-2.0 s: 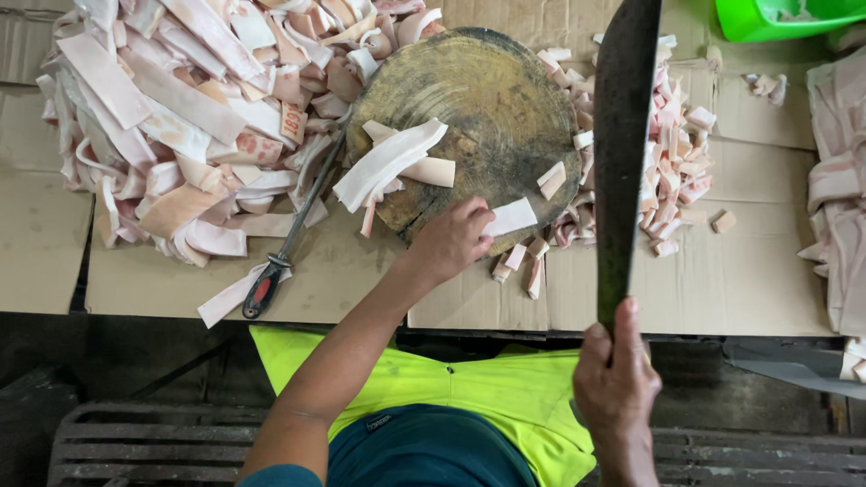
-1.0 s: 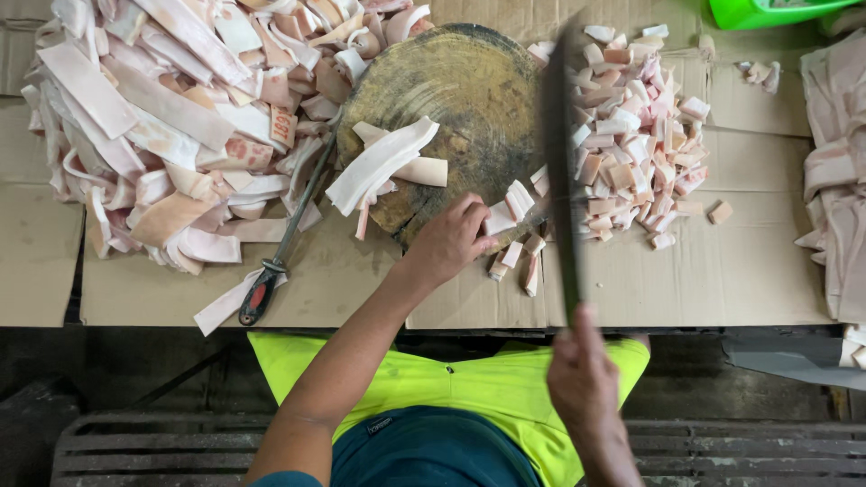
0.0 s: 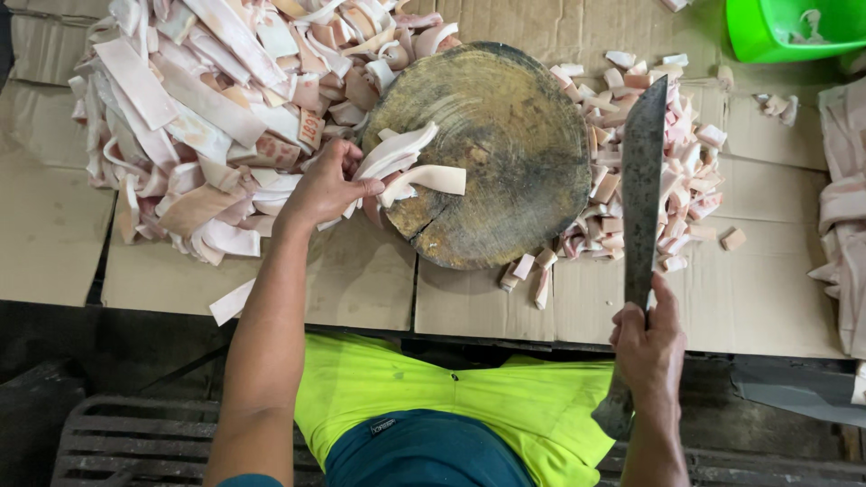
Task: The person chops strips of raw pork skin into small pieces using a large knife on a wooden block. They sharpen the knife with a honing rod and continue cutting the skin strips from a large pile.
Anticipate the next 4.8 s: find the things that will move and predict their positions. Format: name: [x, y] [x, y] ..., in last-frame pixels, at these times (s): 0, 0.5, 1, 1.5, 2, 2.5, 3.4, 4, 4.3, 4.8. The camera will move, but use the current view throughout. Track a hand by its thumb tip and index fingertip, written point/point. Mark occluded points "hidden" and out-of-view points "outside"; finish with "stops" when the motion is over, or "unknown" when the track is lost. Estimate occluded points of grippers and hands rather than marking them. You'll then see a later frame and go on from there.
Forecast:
large machete knife: [640, 223] [590, 235] [615, 182] [606, 191] [557, 205] [538, 223] [572, 199] [529, 229] [611, 200] [547, 238]
long white pork skin strip: [392, 154] [489, 168] [515, 220] [513, 223] [509, 223] [516, 218] [519, 222] [511, 223] [506, 226] [512, 220]
left hand: [379, 185]/[354, 159] [475, 219]/[478, 184] [475, 251]/[493, 232] [485, 247]/[495, 221] [491, 247]/[495, 219] [505, 241]/[503, 215] [502, 246]/[497, 216] [505, 246]/[496, 217] [502, 252]/[486, 220] [429, 192]/[413, 155]
right hand: [632, 311]/[653, 274] [588, 330]/[611, 295] [604, 332]/[620, 302] [597, 336]/[610, 299] [579, 330]/[592, 294] [576, 332]/[587, 293] [579, 338]/[594, 298] [563, 345]/[567, 302] [581, 356]/[584, 353] [563, 358]/[584, 319]

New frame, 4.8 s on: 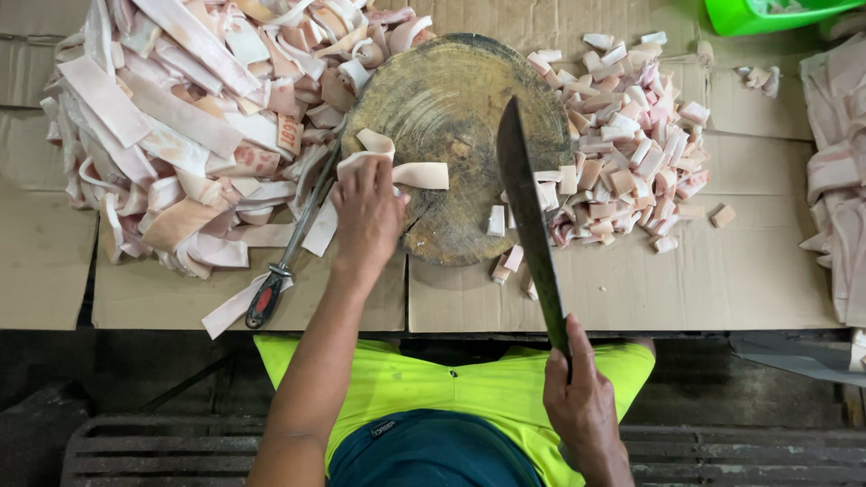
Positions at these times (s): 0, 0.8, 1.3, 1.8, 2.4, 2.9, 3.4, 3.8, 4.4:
large machete knife: [532, 237] [600, 244] [587, 181] [539, 196] [524, 228] [591, 182] [540, 205] [573, 196] [518, 233]
tan and white pork skin strip: [410, 174] [510, 211] [500, 219] [494, 222] [490, 225] [511, 217] [494, 225] stops
curled pale pork skin strip: [372, 147] [372, 147] [372, 147] [372, 147] [372, 147] [372, 147] [372, 147] [372, 147] [356, 168]
left hand: [413, 197]/[394, 161] [487, 234]/[500, 216] [472, 251]/[473, 226] [473, 253]/[467, 234] [469, 253]/[468, 236] [503, 235]/[497, 215] [481, 250]/[471, 227] [480, 247]/[470, 229] [378, 190]/[354, 154]
right hand: [554, 356]/[572, 316] [599, 324]/[619, 289] [597, 326]/[607, 293] [573, 329]/[582, 287] [565, 333]/[570, 292] [600, 335]/[623, 302] [567, 346]/[571, 307] [584, 355]/[603, 323] [551, 357]/[562, 318]

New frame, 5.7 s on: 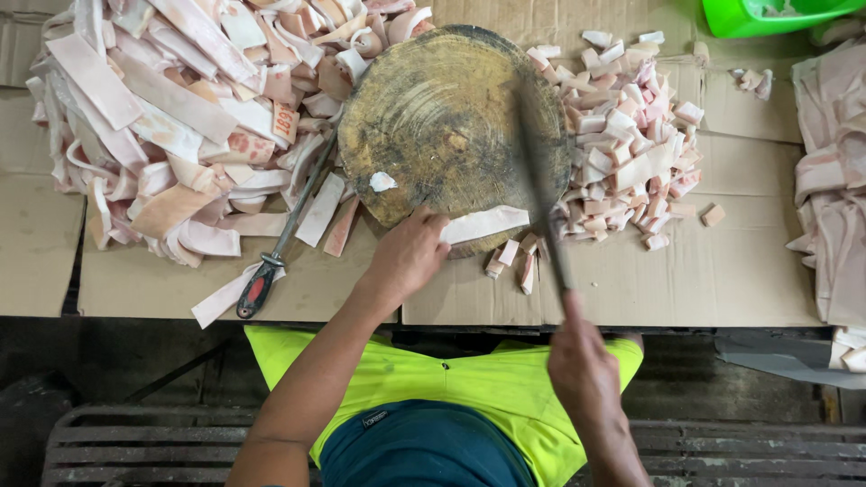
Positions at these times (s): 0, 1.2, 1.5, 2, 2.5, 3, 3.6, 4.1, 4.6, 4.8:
large machete knife: [540, 196] [553, 200] [488, 230] [485, 240] [509, 254] [577, 233] [557, 233] [553, 233] [559, 235] [570, 219]
curled pale pork skin strip: [483, 225] [474, 227] [470, 226] [462, 233] hidden hidden hidden hidden hidden hidden
flat white pork skin strip: [321, 210] [321, 210] [321, 210] [321, 210] [321, 210] [336, 196] [343, 195] [394, 179] [498, 194] [489, 207]
pinkish-tan pork skin strip: [341, 227] [341, 227] [341, 227] [341, 227] [341, 227] [341, 227] [349, 222] [405, 166] [421, 192] [421, 192]
left hand: [446, 244]/[444, 221] [465, 239]/[460, 221] [468, 240]/[457, 228] [463, 251]/[450, 228] [315, 218]/[295, 199] [355, 227]/[338, 215] [365, 210]/[337, 192] [402, 192]/[397, 176] [491, 206]/[484, 155] [476, 233]/[475, 195]
right hand: [564, 333]/[574, 293] [576, 334]/[591, 297] [531, 336]/[535, 292] [534, 339]/[547, 297] [563, 337]/[570, 304] [588, 321]/[614, 290] [559, 303]/[562, 276] [558, 301]/[559, 277] [554, 308]/[569, 271] [566, 314]/[591, 273]

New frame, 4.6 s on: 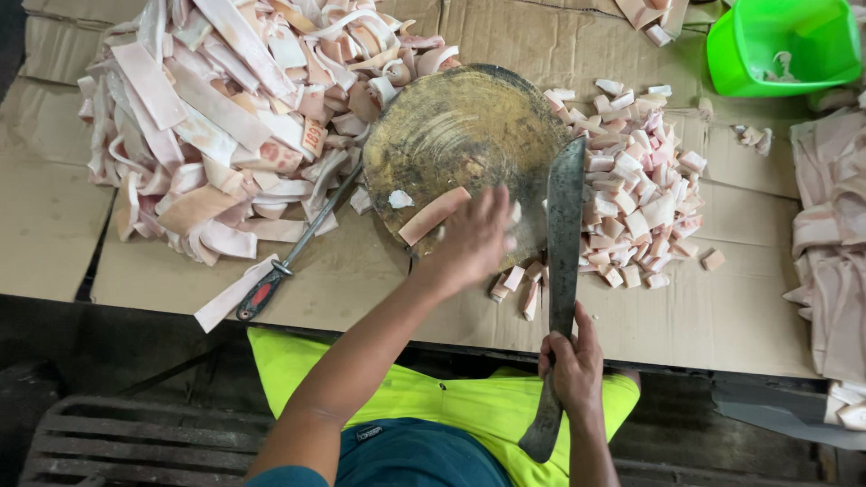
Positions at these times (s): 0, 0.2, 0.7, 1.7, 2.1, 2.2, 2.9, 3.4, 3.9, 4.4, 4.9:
large machete knife: [563, 264] [574, 249] [542, 244] [537, 238] [578, 218] [529, 243] [563, 248] [601, 242] [657, 206] [605, 215] [576, 222]
flat white pork skin strip: [509, 221] [499, 232] [500, 240] [512, 239] [511, 240] [508, 239] [504, 243] hidden hidden hidden hidden
pinkish-tan pork skin strip: [433, 215] [433, 215] [433, 215] [433, 215] [433, 215] [433, 215] [433, 215] [471, 216] [493, 250] [488, 248] [482, 246]
left hand: [500, 231]/[496, 183] [483, 256]/[484, 220] [482, 264]/[482, 236] [496, 262]/[492, 247] [498, 262]/[493, 245] [499, 261]/[491, 245] [486, 255]/[486, 231] [459, 228]/[458, 223] [479, 274]/[478, 252] [474, 267]/[470, 249] [477, 264]/[469, 243]
right hand: [555, 334]/[571, 300] [566, 341]/[592, 303] [569, 343]/[584, 302] [569, 345]/[580, 307] [582, 349]/[596, 319] [560, 348]/[569, 309] [574, 362]/[589, 326] [602, 339]/[618, 308] [608, 362]/[633, 336] [584, 364]/[605, 330] [568, 360]/[580, 328]

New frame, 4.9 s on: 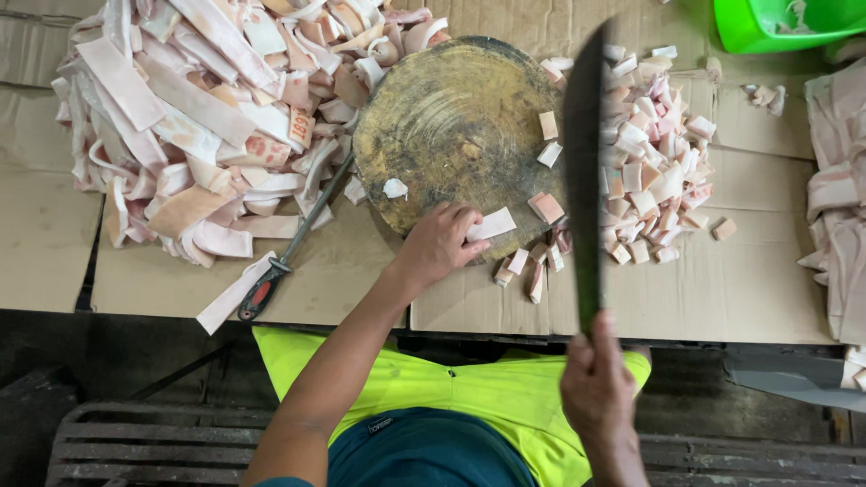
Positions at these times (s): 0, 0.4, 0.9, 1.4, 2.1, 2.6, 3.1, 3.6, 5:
large machete knife: [586, 196] [576, 203] [511, 237] [670, 159] [587, 232] [578, 222] [583, 213] [574, 217] [560, 220]
handful of pork skin strips: hidden hidden hidden hidden hidden outside outside [426, 118] [389, 130]
left hand: [484, 245]/[475, 223] [474, 247]/[464, 234] [401, 193]/[390, 164] [287, 153]/[270, 119] [273, 127]/[265, 93] [284, 10]/outside outside [425, 144]/[415, 100] [446, 169]/[433, 140]
right hand: [581, 338]/[592, 305] [579, 349]/[597, 314] [553, 358]/[563, 317] [666, 256]/[685, 224] [577, 307]/[593, 277] [568, 298]/[585, 271] [570, 290]/[588, 263] [561, 296]/[581, 262] [558, 293]/[573, 257]

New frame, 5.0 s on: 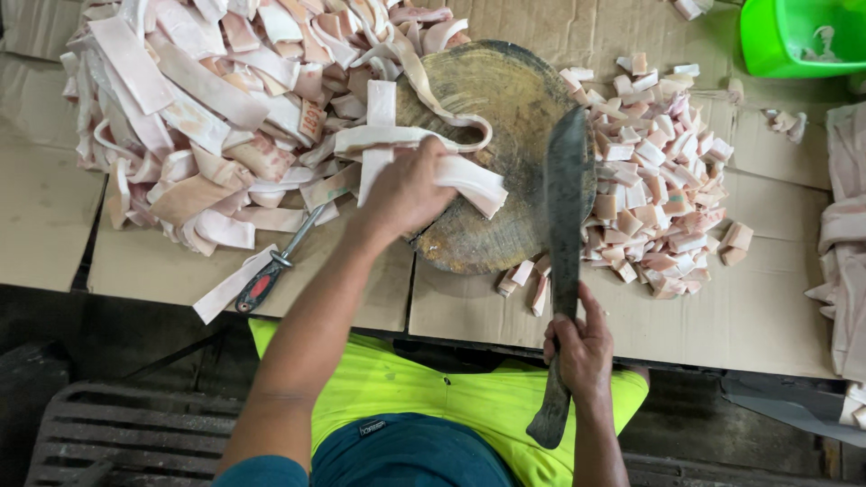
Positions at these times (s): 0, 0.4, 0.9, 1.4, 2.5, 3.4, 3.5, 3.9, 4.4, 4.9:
large machete knife: [564, 243] [575, 230] [569, 231] [558, 233] [572, 233] [547, 240] [582, 229] [550, 236] [546, 242] [570, 266]
thick white pork skin strip: [467, 179] [521, 221] [525, 229] [521, 226] [509, 234] [518, 230] [519, 230] [525, 227] [527, 224] [535, 228]
left hand: [453, 186]/[442, 157] [507, 250]/[505, 212] [502, 248]/[497, 219] [508, 246]/[502, 217] [485, 252]/[485, 228] [512, 246]/[505, 226] [516, 246]/[507, 223] [522, 254]/[510, 230] [509, 253]/[502, 224] [504, 229]/[532, 225]
right hand: [558, 318]/[575, 282] [581, 327]/[601, 290] [595, 344]/[604, 309] [592, 346]/[594, 310] [586, 354]/[596, 316] [565, 351]/[579, 309] [584, 360]/[601, 321] [571, 351]/[584, 309] [563, 358]/[577, 317] [570, 361]/[596, 325]

